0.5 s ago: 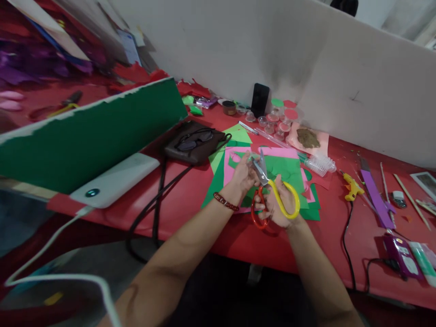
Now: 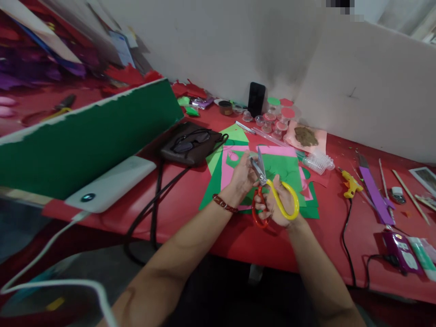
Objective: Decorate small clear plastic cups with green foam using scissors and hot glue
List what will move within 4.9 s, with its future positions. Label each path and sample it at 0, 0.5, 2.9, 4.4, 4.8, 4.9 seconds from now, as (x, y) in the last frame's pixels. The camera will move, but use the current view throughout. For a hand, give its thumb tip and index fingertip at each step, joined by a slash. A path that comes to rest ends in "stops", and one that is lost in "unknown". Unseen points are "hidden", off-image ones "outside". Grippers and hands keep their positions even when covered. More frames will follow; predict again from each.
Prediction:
right hand: (275, 168)/(255, 184) (267, 171)/(256, 188) (284, 165)/(262, 183) (276, 167)/(256, 184) (269, 170)/(257, 190) (275, 167)/(257, 186)

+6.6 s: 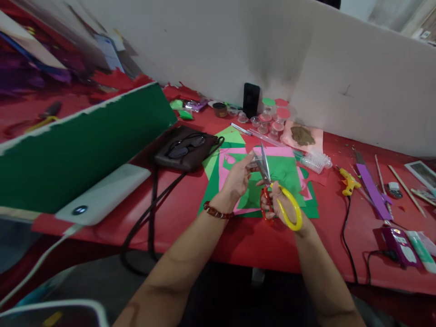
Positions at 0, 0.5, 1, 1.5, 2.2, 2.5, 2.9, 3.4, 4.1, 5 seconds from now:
small clear plastic cup: (257, 162) (257, 160) (257, 160) (256, 159) (258, 158) (254, 158) (257, 156) (258, 157) (252, 154) (252, 158)
left hand: (255, 149)/(256, 160) (250, 146)/(261, 155) (252, 145)/(259, 155) (256, 155)/(258, 159) (255, 149)/(260, 158) (250, 146)/(261, 155) (260, 154)/(260, 156) (255, 148)/(260, 154) (259, 155)/(252, 155) (245, 146)/(243, 151)
right hand: (272, 179)/(260, 188) (275, 179)/(266, 200) (275, 182)/(257, 190) (264, 190)/(255, 189) (265, 191)/(257, 189) (279, 184)/(259, 189) (269, 191)/(258, 188) (284, 179)/(259, 188) (279, 192)/(262, 184) (272, 188)/(260, 189)

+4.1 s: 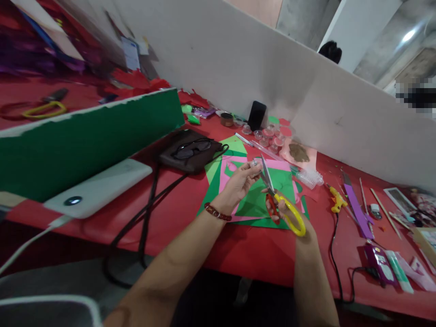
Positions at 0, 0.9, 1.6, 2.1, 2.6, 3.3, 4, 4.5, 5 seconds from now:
scissors with yellow and red handles: (272, 192) (268, 192) (285, 184) (283, 184) (283, 185) (274, 188) (273, 188) (272, 188) (266, 192)
small clear plastic cup: (257, 165) (255, 169) (254, 165) (256, 166) (249, 166) (244, 163) (242, 163) (241, 161) (239, 161)
left hand: (263, 167)/(256, 166) (250, 157)/(247, 161) (263, 172)/(256, 157) (262, 172)/(255, 162) (245, 154)/(254, 156) (242, 153)/(248, 150) (238, 154)/(242, 147) (239, 158)/(238, 154) (235, 160)/(232, 157)
right hand: (280, 202)/(262, 194) (274, 197)/(260, 198) (278, 193)/(285, 183) (276, 192)/(283, 183) (277, 193)/(282, 181) (271, 196)/(276, 184) (271, 197)/(275, 185) (269, 196)/(274, 185) (263, 200)/(267, 188)

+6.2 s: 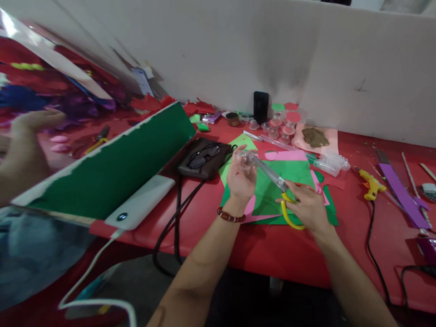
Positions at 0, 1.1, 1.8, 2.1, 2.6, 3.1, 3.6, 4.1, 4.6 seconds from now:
scissors with yellow and red handles: (283, 185) (285, 185) (288, 184) (289, 184) (290, 185) (298, 177) (293, 180) stops
small clear plastic cup: (247, 159) (247, 161) (250, 165) (251, 167) (250, 169) (251, 164) (255, 158) stops
left hand: (243, 153)/(243, 147) (239, 144)/(254, 155) (248, 152)/(257, 162) (253, 154)/(257, 164) (253, 158)/(252, 170) (248, 150)/(261, 155) (261, 162)/(249, 152) stops
right hand: (280, 196)/(283, 182) (282, 197)/(283, 185) (286, 192)/(289, 179) (288, 193)/(289, 179) (289, 192)/(290, 181) (292, 184)/(296, 174) (290, 186)/(293, 175) (289, 191)/(292, 177) (293, 187)/(296, 176)

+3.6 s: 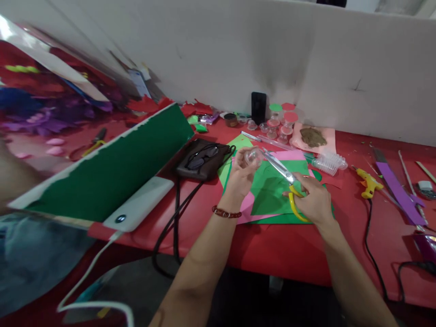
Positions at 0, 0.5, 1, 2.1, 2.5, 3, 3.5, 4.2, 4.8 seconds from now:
scissors with yellow and red handles: (291, 179) (289, 180) (290, 180) (301, 181) (301, 182) (299, 182) (302, 174) (298, 178) (302, 173)
small clear plastic cup: (253, 158) (251, 158) (250, 159) (256, 167) (257, 169) (256, 166) (252, 161) (251, 159) (277, 171)
left hand: (260, 162)/(247, 152) (261, 162)/(252, 152) (260, 162)/(250, 151) (262, 178)/(262, 161) (259, 177)/(262, 163) (255, 171)/(258, 160) (251, 165)/(253, 153) (262, 169)/(250, 155) (279, 174)/(275, 164)
right hand: (289, 185)/(291, 175) (287, 190)/(290, 176) (291, 186)/(294, 175) (302, 187)/(300, 176) (299, 190)/(299, 177) (302, 187)/(298, 178) (300, 181)/(302, 170) (299, 183)/(299, 173) (294, 181)/(296, 175)

